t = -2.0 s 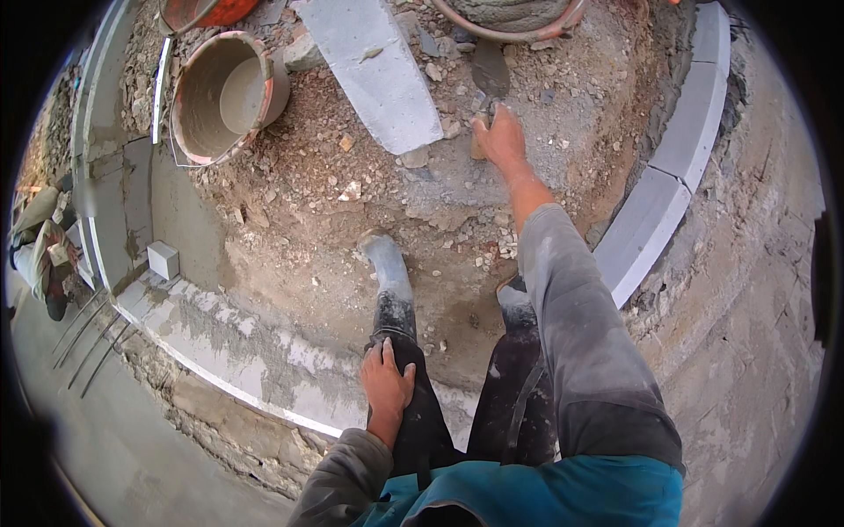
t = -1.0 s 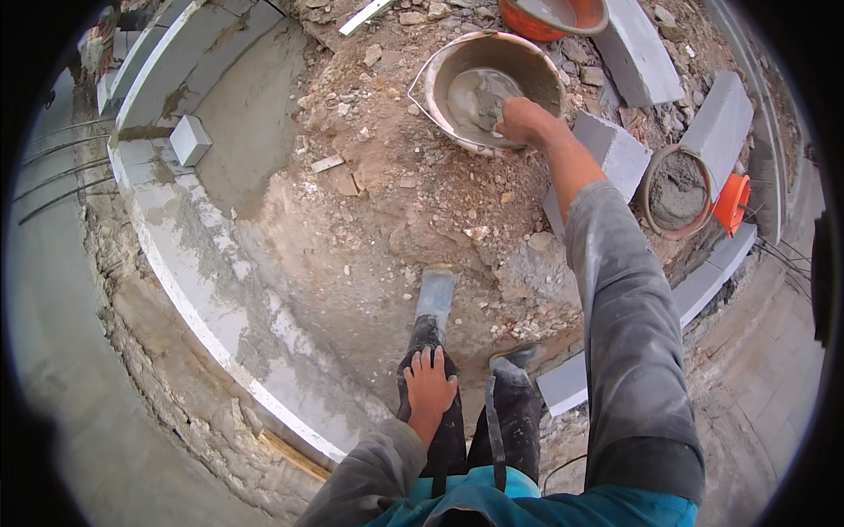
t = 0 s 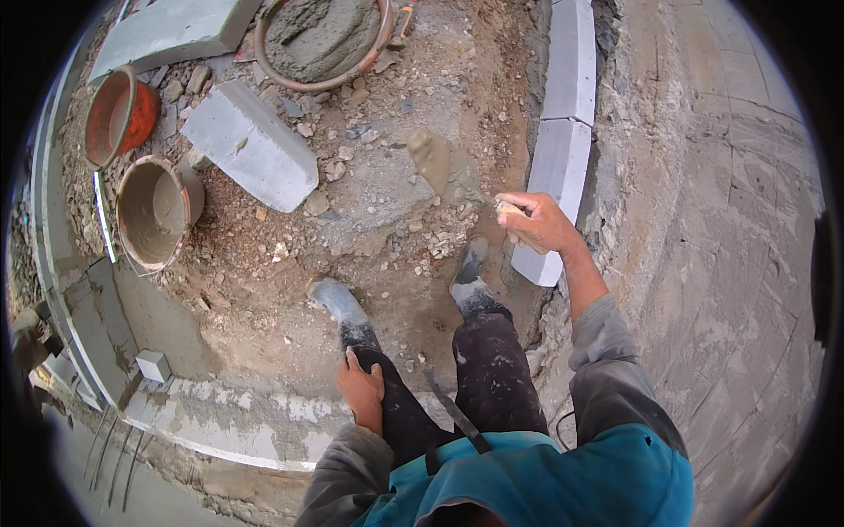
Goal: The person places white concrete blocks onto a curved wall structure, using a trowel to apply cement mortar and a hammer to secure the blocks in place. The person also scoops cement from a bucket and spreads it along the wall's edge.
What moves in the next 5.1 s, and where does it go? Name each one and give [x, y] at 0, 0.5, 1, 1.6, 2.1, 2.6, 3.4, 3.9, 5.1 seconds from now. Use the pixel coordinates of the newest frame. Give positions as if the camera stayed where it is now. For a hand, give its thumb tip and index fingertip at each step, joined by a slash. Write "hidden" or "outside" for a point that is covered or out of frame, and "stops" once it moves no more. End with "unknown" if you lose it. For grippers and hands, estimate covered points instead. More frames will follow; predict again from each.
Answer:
steel trowel with wooden handle: [446, 178] [610, 142] [592, 134] [576, 147] [581, 146] [579, 154] [588, 154] [555, 205] [429, 361]
left hand: [375, 367]/[346, 349] [393, 371]/[369, 353] [431, 352]/[410, 334] [558, 346]/[554, 318] [558, 341]/[556, 315] [552, 341]/[550, 317] [533, 350]/[537, 327] [534, 347]/[542, 325] [241, 401]/[236, 390]
right hand: [502, 217]/[494, 201] [613, 172]/[615, 162] [602, 167]/[605, 154] [578, 167]/[575, 165] [579, 162]/[578, 161] [579, 172]/[572, 173] [597, 162]/[591, 160] [546, 229]/[552, 223] [425, 398]/[429, 378]

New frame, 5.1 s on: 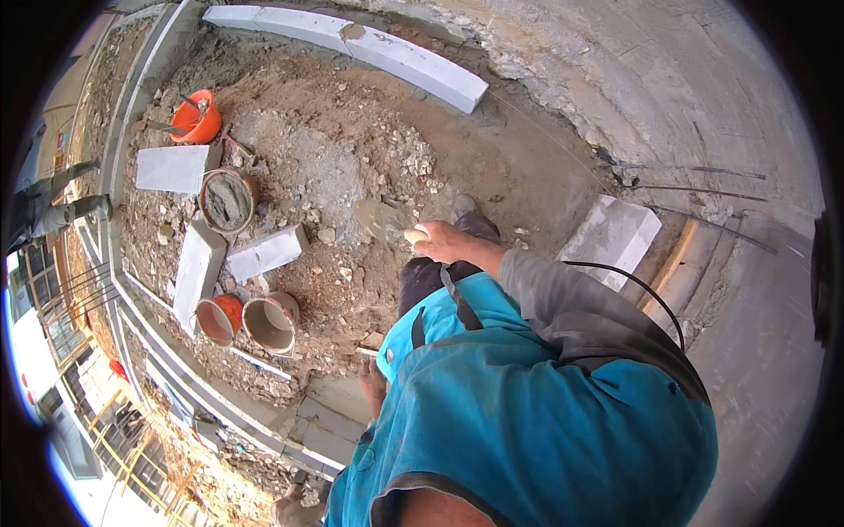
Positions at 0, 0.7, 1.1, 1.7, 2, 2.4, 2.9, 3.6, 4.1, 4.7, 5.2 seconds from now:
steel trowel with wooden handle: [389, 225] [456, 171] [496, 131] [518, 161] [482, 179] [271, 180] [238, 215] [390, 74] [445, 142] [504, 171] [487, 151]
orange mortar bucket with wire handle: [228, 200] [228, 200] [228, 200] [228, 200] [228, 200] [228, 200] [228, 200] [228, 200] [234, 196] [264, 151] [413, 200]
left hand: [373, 361]/[371, 359] [387, 342]/[384, 343] [335, 331]/[335, 328] [248, 196]/[247, 198] [218, 198]/[214, 206] [233, 241]/[244, 241] [229, 251]/[250, 239] [206, 232]/[205, 244] [200, 199]/[198, 208] [235, 184]/[227, 199] [391, 202]/[395, 206]
right hand: [414, 245]/[419, 234] [486, 189]/[487, 182] [499, 154]/[503, 155] [540, 188]/[541, 175] [500, 211]/[504, 201] [295, 186]/[292, 172] [253, 210]/[259, 209] [401, 96]/[402, 81] [452, 168]/[456, 155] [511, 202]/[515, 190] [518, 175]/[512, 159]

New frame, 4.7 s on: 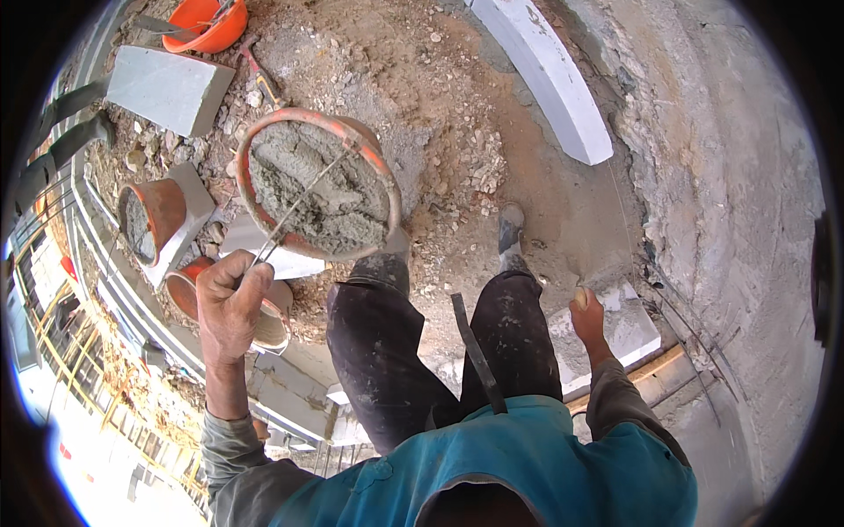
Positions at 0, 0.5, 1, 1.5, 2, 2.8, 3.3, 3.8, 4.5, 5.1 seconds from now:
steel trowel with wooden handle: [580, 263] [583, 250] [474, 251] [485, 255] [545, 95] [509, 205] [488, 241] [489, 128] [470, 33] [458, 0]
orange mortar bucket with wire handle: [318, 183] [485, 270] [467, 261] [474, 254] [469, 261] [472, 242] [473, 239] [460, 249] [462, 263] [460, 265]
left hand: [264, 266]/[251, 294] [470, 285]/[473, 293] [464, 290]/[470, 293] [446, 295]/[445, 293] [434, 288]/[437, 284] [438, 251]/[440, 254] [440, 252]/[445, 255] [420, 264]/[423, 267] [423, 274]/[425, 280] [423, 275]/[426, 278]
right hand: [572, 303]/[580, 287] [598, 296]/[602, 275] [501, 261]/[497, 250] [521, 273]/[516, 259] [537, 130]/[545, 122] [535, 220]/[533, 207] [512, 252]/[513, 244] [505, 159]/[501, 144] [474, 52]/[478, 52] [451, 10]/[455, 11]

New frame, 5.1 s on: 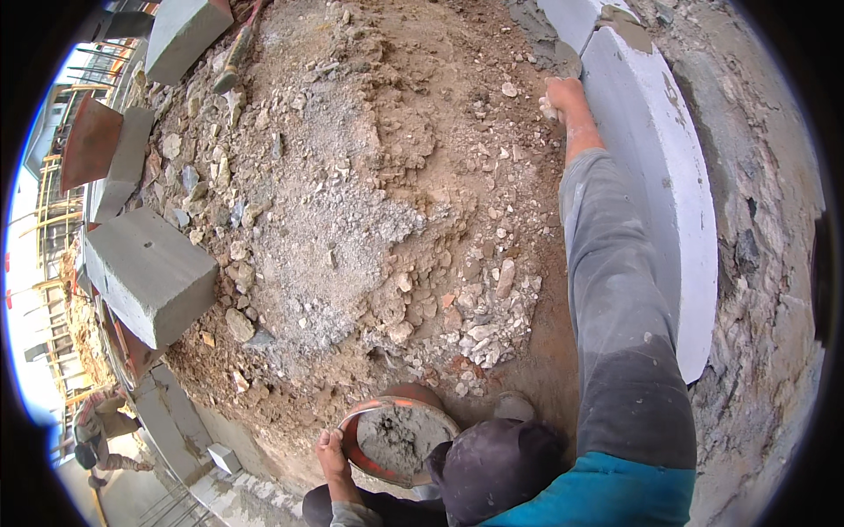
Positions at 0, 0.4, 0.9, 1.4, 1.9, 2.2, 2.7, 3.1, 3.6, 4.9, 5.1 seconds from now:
steel trowel with wooden handle: [563, 69] [573, 111] [603, 191] [492, 401] [421, 447] [411, 424] [581, 75] [523, 63] [568, 87] [426, 473] [453, 430]
orange mortar bucket with wire handle: [398, 437] [396, 435] [399, 430] [412, 426] [406, 433] [406, 427] [407, 433] [399, 435] [399, 436] [420, 435] [413, 425]
left hand: [337, 428]/[339, 433] [332, 430]/[334, 433] [335, 420]/[340, 418] [347, 411]/[350, 420] [347, 416]/[353, 415] [342, 413]/[348, 414] [343, 421]/[341, 436] [335, 428]/[336, 438] [334, 431]/[336, 439] [358, 424]/[366, 423] [343, 413]/[351, 414]
right hand: [549, 78]/[554, 85] [552, 124]/[552, 129] [596, 214]/[593, 215] [531, 445]/[536, 417] [455, 476]/[457, 455] [471, 484]/[466, 449] [564, 111]/[582, 103] [516, 83]/[525, 86] [555, 107]/[556, 104] [457, 501]/[463, 491] [496, 482]/[488, 462]

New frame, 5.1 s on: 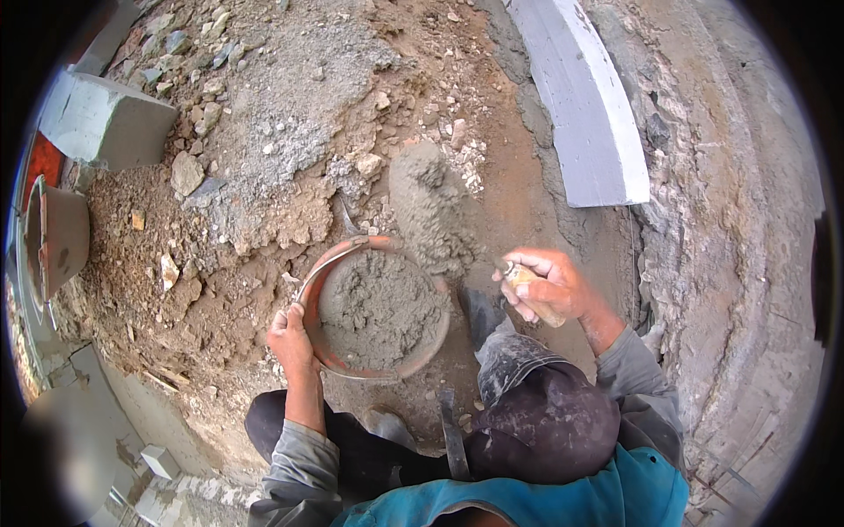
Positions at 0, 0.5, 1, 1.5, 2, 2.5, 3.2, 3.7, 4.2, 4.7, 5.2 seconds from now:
steel trowel with wooden handle: [451, 231] [503, 91] [538, 138] [599, 147] [465, 264] [408, 336] [526, 231] [547, 183] [559, 197] [434, 253] [439, 283]
orange mortar bucket with wire handle: [377, 307] [365, 318] [361, 321] [361, 310] [391, 305] [386, 307] [370, 312] [371, 312] [370, 314] [393, 298] [418, 273]
left hand: [293, 304]/[301, 307] [282, 318]/[289, 329] [280, 318]/[288, 325] [281, 311]/[287, 311] [316, 293]/[326, 297] [318, 298]/[326, 297] [288, 313]/[297, 313] [290, 314]/[300, 318] [286, 316]/[296, 318] [317, 283]/[324, 296] [355, 263]/[364, 280]
right hand: [518, 283]/[497, 271] [488, 113]/[496, 113] [524, 153]/[522, 157] [576, 201]/[594, 188] [519, 307]/[518, 278] [449, 361]/[449, 347] [541, 256]/[540, 259] [547, 218]/[557, 212] [548, 219]/[550, 225] [486, 295]/[478, 269] [469, 317]/[471, 304]

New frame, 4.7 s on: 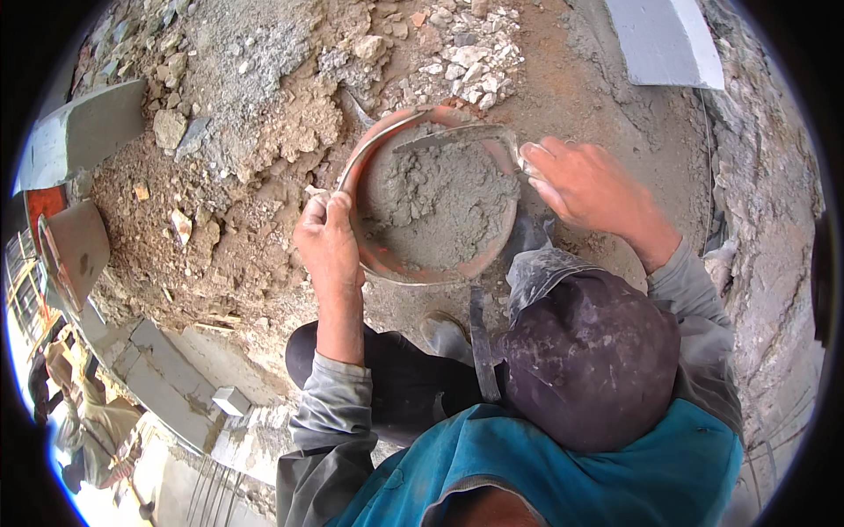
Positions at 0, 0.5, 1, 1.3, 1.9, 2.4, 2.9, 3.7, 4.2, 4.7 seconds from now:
steel trowel with wooden handle: [475, 137] [487, 172] [448, 221] [547, 227] [666, 182] [537, 214] [616, 241] [577, 190] [531, 226] [665, 281]
orange mortar bucket with wire handle: [430, 196] [455, 163] [440, 193] [444, 194] [551, 210] [575, 188] [535, 163] [567, 189] [569, 200] [562, 185]
left hand: [336, 194]/[347, 206] [373, 163]/[388, 180] [344, 174]/[359, 184] [373, 185]/[367, 185] [501, 185]/[494, 184] [544, 153]/[536, 149] [481, 96]/[481, 104] [536, 139]/[519, 161] [545, 146]/[528, 163] [526, 113]/[513, 135]
right hand: [545, 186]/[533, 153] [526, 213]/[529, 197] [485, 272]/[492, 264] [560, 291]/[557, 280] [643, 244]/[661, 227] [538, 263]/[545, 254] [611, 308]/[610, 284] [577, 257]/[588, 243] [532, 282]/[529, 274] [643, 314]/[655, 308]

